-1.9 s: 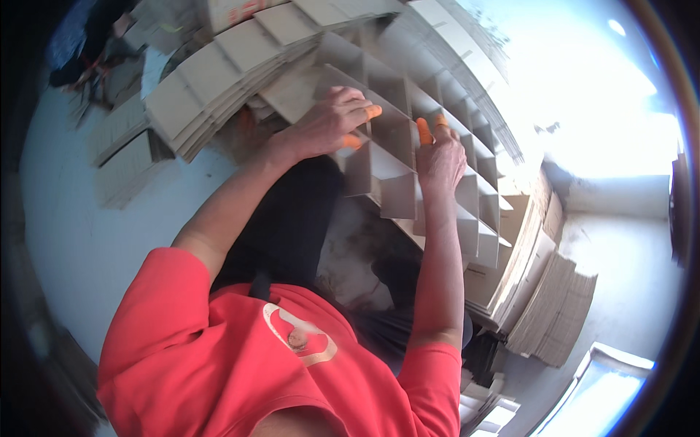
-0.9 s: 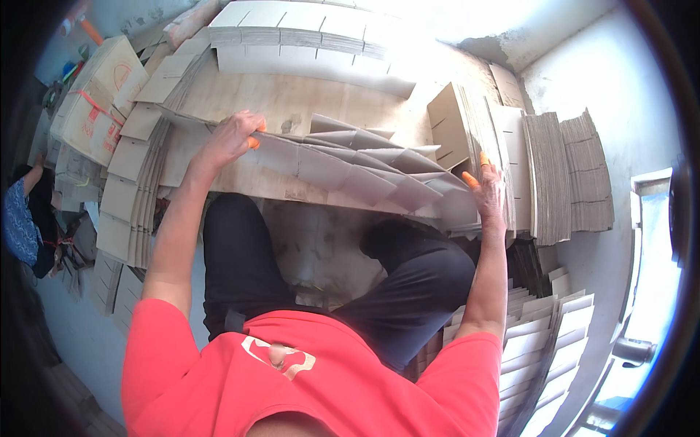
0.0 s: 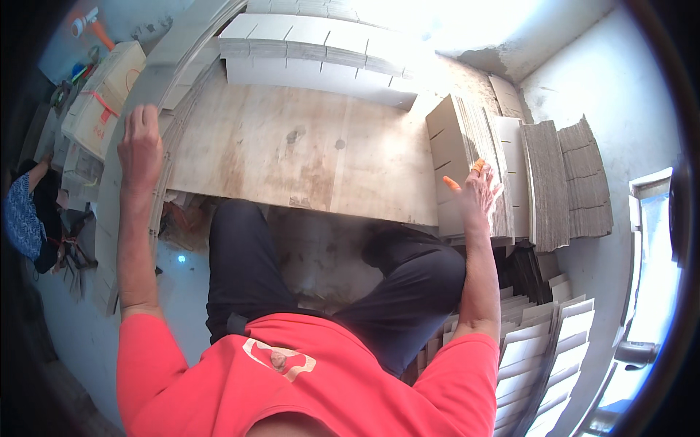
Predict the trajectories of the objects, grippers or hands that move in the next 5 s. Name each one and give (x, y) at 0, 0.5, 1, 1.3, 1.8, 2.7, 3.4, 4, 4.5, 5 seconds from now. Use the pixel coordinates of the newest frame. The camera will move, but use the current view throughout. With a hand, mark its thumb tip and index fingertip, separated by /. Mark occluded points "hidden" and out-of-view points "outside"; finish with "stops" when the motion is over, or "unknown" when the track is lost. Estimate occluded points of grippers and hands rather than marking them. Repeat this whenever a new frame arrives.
cardboard divider grid: (148, 115) (134, 172) (136, 164) (144, 149) stops
short slotted cardboard strip: hidden hidden (452, 155) (462, 149) (491, 125) (462, 103) (477, 82) (466, 80) (462, 80) (457, 81)
long slotted cardboard strip: hidden hidden hidden hidden hidden (318, 39) (305, 93) (306, 105) (314, 141) (331, 146)
left hand: (146, 127)/(149, 117) (153, 173)/(154, 167) (150, 173)/(149, 166) (170, 165)/(164, 156) (292, 106)/(288, 97) (374, 56)/(376, 54) (373, 96)/(375, 93) (372, 106)/(374, 102) (409, 129)/(396, 106) (377, 60)/(371, 61)
right hand: (448, 179)/(484, 159) (458, 185)/(484, 169) (463, 186)/(489, 167) (470, 183)/(487, 178) (499, 161)/(497, 168) (457, 128)/(459, 131) (456, 124)/(458, 126) (446, 123)/(448, 121) (436, 125)/(435, 124) (428, 129)/(428, 127)

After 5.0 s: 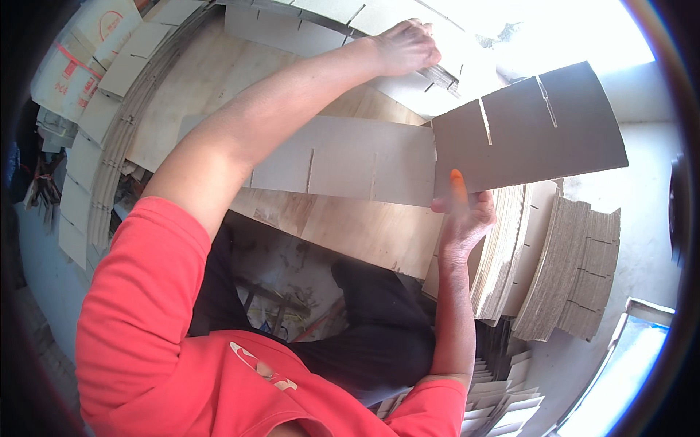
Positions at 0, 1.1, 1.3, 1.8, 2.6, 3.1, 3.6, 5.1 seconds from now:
short slotted cardboard strip: (520, 129) (526, 125) (523, 121) (518, 122) (519, 130) (518, 133) (523, 133) (415, 239)
long slotted cardboard strip: (323, 156) (317, 164) (314, 165) (320, 171) (328, 186) (335, 198) (314, 209) (286, 207)
long slotted cardboard strip: (345, 9) (313, 47) (309, 49) (318, 62) (304, 137) (343, 148) (320, 164) (281, 183)
long slotted cardboard strip: hidden hidden hidden hidden hidden (352, 14) (312, 33) (207, 123)
left hand: (421, 54)/(413, 53) (420, 92)/(430, 85) (420, 93)/(435, 85) (417, 105)/(429, 100) (418, 214)/(425, 190) (425, 53)/(426, 48) (420, 77)/(430, 70) (379, 134)/(409, 152)
right hand: (458, 176)/(459, 173) (453, 172)/(454, 168) (452, 172)/(454, 169) (451, 174)/(454, 167) (488, 177)/(488, 177) (490, 175)/(489, 178) (485, 175)/(483, 179) (413, 159)/(418, 163)

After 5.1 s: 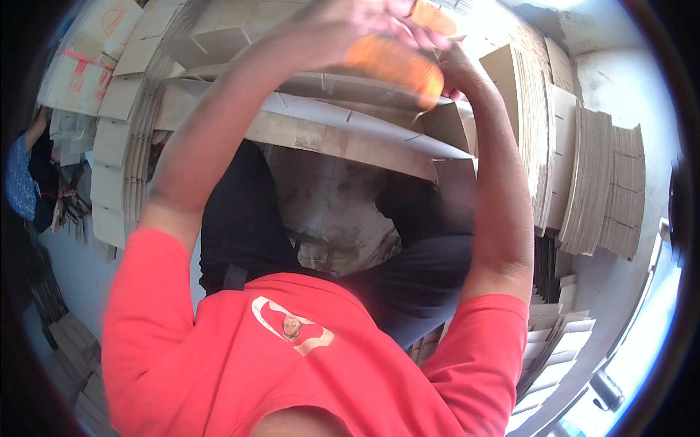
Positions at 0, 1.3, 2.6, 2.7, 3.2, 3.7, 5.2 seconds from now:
short slotted cardboard strip: (454, 137) (442, 107) stops
long slotted cardboard strip: (328, 115) (254, 111) (254, 111) (254, 111) (329, 130) (305, 136) (303, 133)
long slotted cardboard strip: (323, 85) (243, 132) stops
long slotted cardboard strip: (246, 46) (215, 94) stops
short slotted cardboard strip: hidden (504, 193) (499, 131) (513, 136) (566, 132) (424, 128) (389, 101)
left hand: (405, 12)/(432, 28) (379, 206)/(398, 183) (186, 142)/(376, 78) (269, 146)/(365, 80) (330, 123)/(331, 114) (337, 130)/(336, 127) (307, 69)/(304, 37)
right hand: (435, 72)/(440, 77) (534, 163)/(543, 159) (515, 159)/(529, 161) (519, 157)/(532, 164) (560, 163)/(558, 167) (487, 151)/(511, 112) (511, 144)/(527, 142)

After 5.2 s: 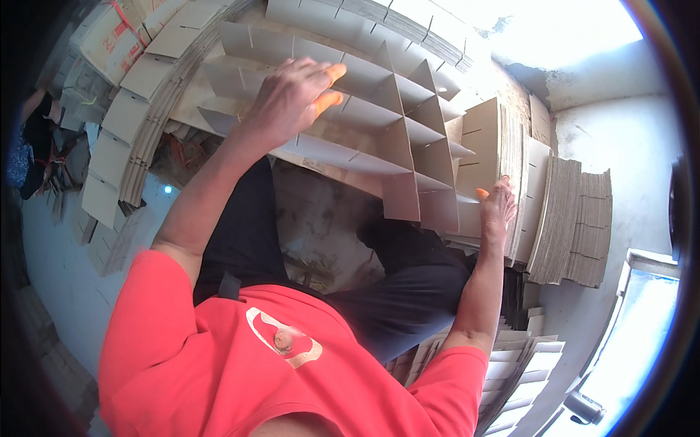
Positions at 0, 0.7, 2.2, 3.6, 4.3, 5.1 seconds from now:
long slotted cardboard strip: (323, 151) (312, 147) (323, 150) (292, 141) (297, 132) (299, 132)
short slotted cardboard strip: (481, 158) (442, 117) (352, 109) stops
short slotted cardboard strip: hidden hidden (480, 162) (316, 85) (301, 92) (302, 94)
left hand: (337, 98)/(342, 71) (321, 154)/(326, 138) (317, 142)/(322, 118) (277, 127)/(274, 127) (275, 123)/(279, 125) (282, 117)/(288, 114)
right hand: (487, 187)/(502, 185) (475, 140)/(503, 115) (487, 189)/(501, 186) (347, 71)/(352, 53) (325, 85)/(327, 68) (321, 119)/(317, 112)

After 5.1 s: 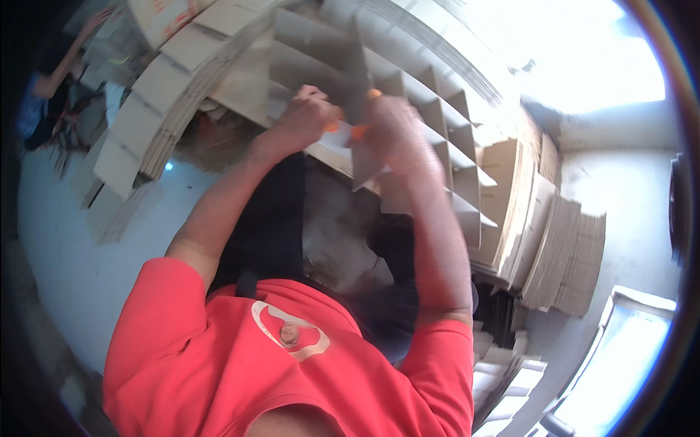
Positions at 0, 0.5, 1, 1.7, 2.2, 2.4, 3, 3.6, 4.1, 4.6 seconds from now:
long slotted cardboard strip: (341, 137) (364, 151) (369, 152) (369, 152) (328, 129) (317, 128) (322, 115) (379, 141) hidden hidden
short slotted cardboard strip: hidden hidden (498, 181) (559, 170) (366, 78) (344, 73) (325, 73) (316, 89) hidden hidden
left hand: (330, 119)/(336, 117) (331, 132)/(336, 120) (330, 134)/(333, 112) (306, 117)/(305, 93) (298, 109)/(298, 101) (301, 109)/(300, 101) (305, 106)/(305, 101) (312, 104)/(310, 101) (319, 100)/(343, 60) (334, 73)/(350, 66)
right hand: (373, 131)/(371, 124) (391, 149)/(387, 139) (500, 205)/(511, 206) (569, 187)/(568, 196) (396, 69)/(415, 44) (365, 60)/(382, 32) (347, 57)/(348, 52) (333, 132)/(333, 120) (415, 99)/(448, 92) (473, 155)/(488, 145)

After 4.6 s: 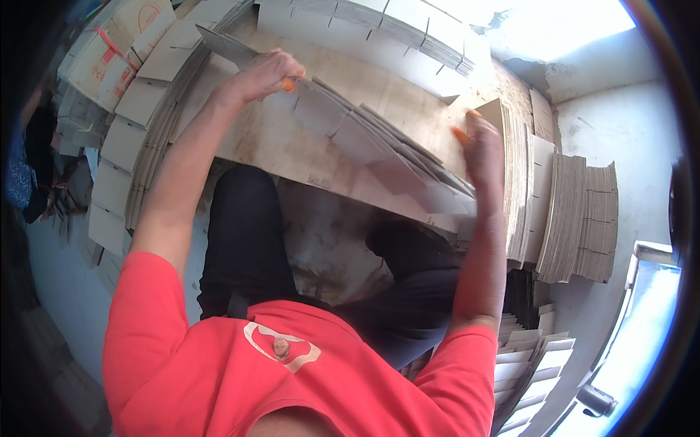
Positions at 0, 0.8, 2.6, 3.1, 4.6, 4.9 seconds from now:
cardboard divider grid: (350, 131) outside (189, 61) stops
short slotted cardboard strip: (489, 147) (506, 164) (501, 113) (512, 118) (525, 108) (515, 101)
long slotted cardboard strip: hidden hidden (376, 5) (377, 8) (350, 101) (362, 119)
left hand: (284, 85)/(298, 74) (133, 52)/(126, 37) (427, 38)/(429, 35) (442, 43)/(442, 42) (440, 129)/(452, 107) (439, 59)/(448, 44)
right hand: (452, 135)/(467, 120) (511, 172)/(513, 166) (511, 127)/(511, 129) (517, 129)/(517, 134) (503, 123)/(503, 125) (494, 119)/(494, 126)

